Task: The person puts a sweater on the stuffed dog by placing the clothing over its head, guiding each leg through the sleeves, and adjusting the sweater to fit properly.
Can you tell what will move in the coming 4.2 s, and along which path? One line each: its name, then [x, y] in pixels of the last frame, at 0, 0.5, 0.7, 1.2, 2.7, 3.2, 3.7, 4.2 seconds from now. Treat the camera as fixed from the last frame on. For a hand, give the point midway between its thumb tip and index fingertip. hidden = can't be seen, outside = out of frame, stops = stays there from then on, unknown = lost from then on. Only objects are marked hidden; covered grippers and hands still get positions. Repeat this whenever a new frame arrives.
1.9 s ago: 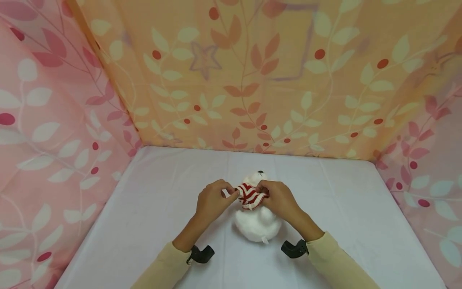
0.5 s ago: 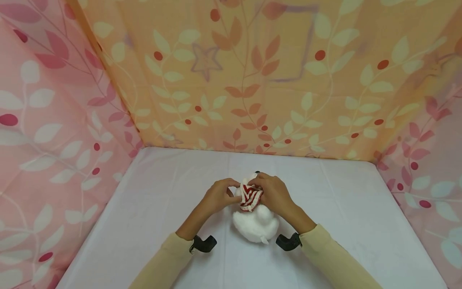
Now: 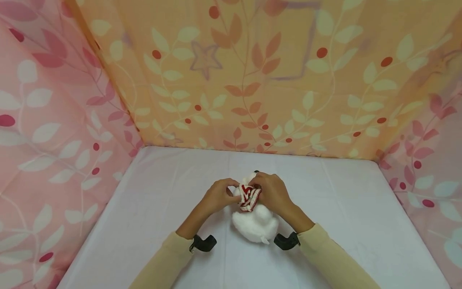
red and white striped sweater: [249, 197] [250, 197] [249, 197] [251, 198] [254, 197] [258, 196] [262, 198] [263, 198]
left hand: [240, 194] [235, 194] [237, 194] [239, 193] [246, 200] [254, 199] [253, 208] [247, 210]
right hand: [252, 189] [254, 189] [251, 189] [257, 195] [259, 207] [253, 209] [265, 197] [272, 197]

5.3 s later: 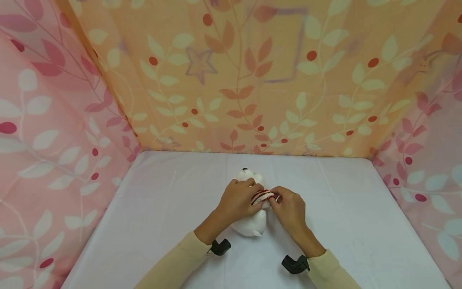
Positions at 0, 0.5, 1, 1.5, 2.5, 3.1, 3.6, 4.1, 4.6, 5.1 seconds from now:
left hand: [262, 198] [260, 195] [259, 194] [255, 191] [246, 201] [257, 203] [258, 201] [260, 203] [257, 200] [255, 203]
right hand: [270, 197] [265, 196] [260, 197] [259, 196] [265, 189] [263, 193] [263, 196] [262, 196] [261, 200] [274, 192]

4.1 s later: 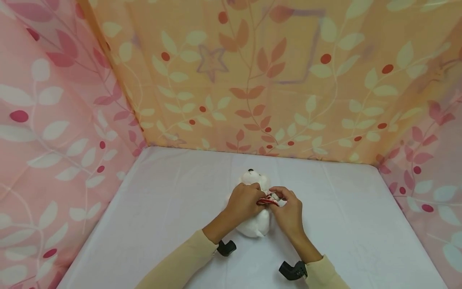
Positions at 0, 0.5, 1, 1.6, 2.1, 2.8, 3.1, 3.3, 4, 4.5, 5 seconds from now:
right hand: [268, 197] [266, 202] [279, 194] [272, 197] [271, 200] [278, 204] [274, 205] [273, 204] [270, 206] stops

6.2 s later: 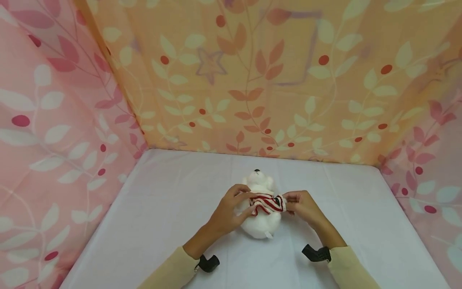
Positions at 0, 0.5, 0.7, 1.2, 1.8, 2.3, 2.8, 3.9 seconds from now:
left hand: [254, 203] [247, 204] [249, 205] [249, 206] [247, 206] [244, 197] stops
right hand: [279, 203] [277, 208] [273, 208] [275, 208] [275, 205] [281, 193] [274, 194] [279, 198]

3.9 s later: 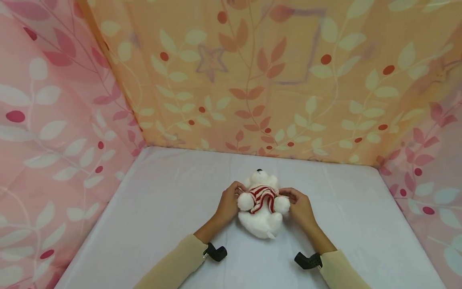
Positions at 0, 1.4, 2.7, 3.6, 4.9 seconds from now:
white stuffed dog: [261, 205] [260, 205] [260, 204] [259, 204] [264, 185]
left hand: [245, 195] [238, 213] [251, 192] [248, 188] [256, 182]
right hand: [279, 197] [287, 222] [273, 187] [268, 187] [273, 190]

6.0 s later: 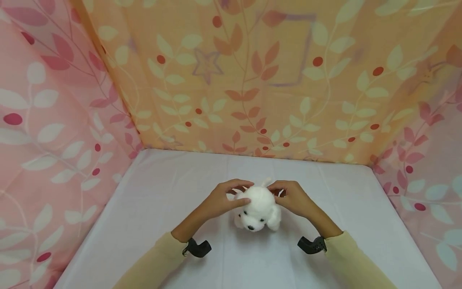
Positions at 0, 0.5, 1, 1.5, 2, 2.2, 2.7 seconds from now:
red and white striped sweater: [243, 189] [244, 192] [245, 193] [253, 187] [254, 187] [251, 187] [258, 187]
left hand: [251, 194] [258, 201] [260, 200] [238, 206] [248, 214] [246, 216] [246, 209]
right hand: [266, 196] [262, 196] [267, 191] [282, 213] [271, 217] [267, 216] [274, 220]

